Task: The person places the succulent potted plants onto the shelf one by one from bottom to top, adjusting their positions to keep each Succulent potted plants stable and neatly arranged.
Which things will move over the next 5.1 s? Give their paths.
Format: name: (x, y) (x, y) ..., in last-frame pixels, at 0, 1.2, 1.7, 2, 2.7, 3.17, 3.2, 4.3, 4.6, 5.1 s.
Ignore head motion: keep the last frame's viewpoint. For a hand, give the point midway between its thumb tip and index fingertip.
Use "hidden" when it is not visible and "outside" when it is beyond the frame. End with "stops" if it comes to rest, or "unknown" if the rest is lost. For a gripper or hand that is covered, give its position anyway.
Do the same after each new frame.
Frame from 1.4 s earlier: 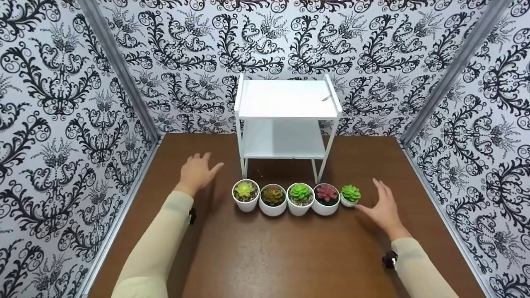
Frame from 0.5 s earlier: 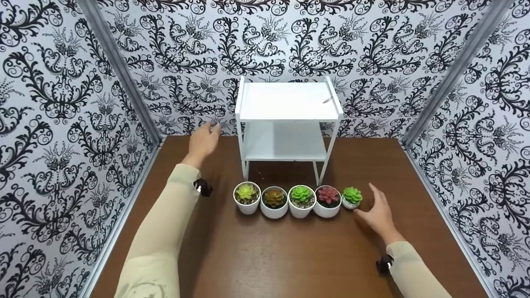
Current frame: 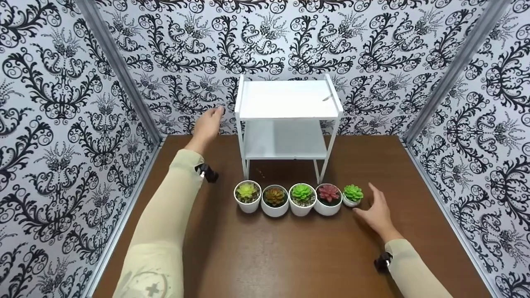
left hand: (222, 109) (244, 90) stops
right hand: (364, 198) (357, 196) (356, 196) (356, 196) (354, 197) (353, 199) stops

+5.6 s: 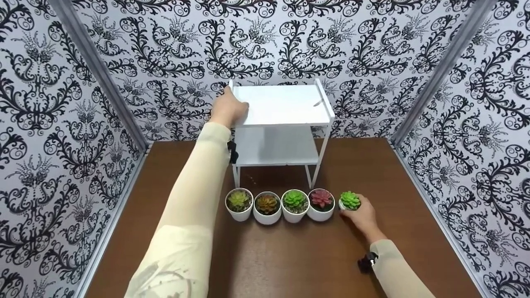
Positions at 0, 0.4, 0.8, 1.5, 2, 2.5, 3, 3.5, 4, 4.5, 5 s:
small green succulent in white pot: (349, 202) (348, 201) (346, 197) (334, 192) (326, 185) (318, 181) (314, 175) (315, 170) (316, 166) (315, 163) (311, 162)
right hand: (349, 206) (348, 205) (346, 199) (334, 195) (325, 189) (317, 184) (314, 178) (314, 172) (315, 169) stops

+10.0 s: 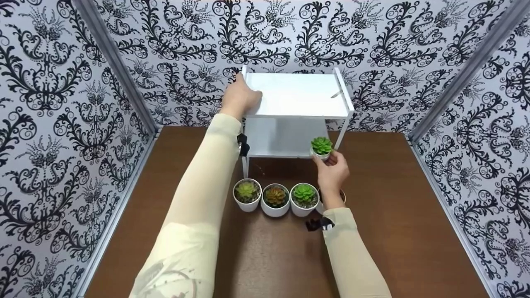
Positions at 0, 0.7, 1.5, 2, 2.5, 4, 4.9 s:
right hand: (323, 155) (323, 155) (326, 156) (329, 158) (327, 162) (335, 175) (334, 183)

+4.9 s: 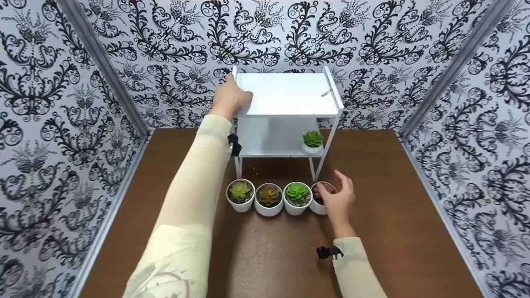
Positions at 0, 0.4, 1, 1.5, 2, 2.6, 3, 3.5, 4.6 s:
right hand: (327, 180) (327, 184) (325, 188) (326, 191) (327, 194) stops

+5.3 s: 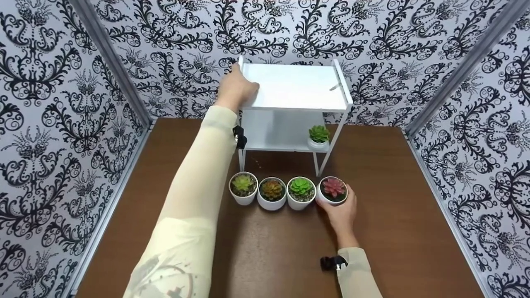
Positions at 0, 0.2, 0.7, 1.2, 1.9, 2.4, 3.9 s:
red succulent in white pot: (332, 191) (334, 190) (335, 188) (335, 187) (334, 183) (334, 180) (321, 172)
right hand: (333, 194) (335, 194) (337, 191) (338, 189) (337, 186) (337, 182) (325, 174)

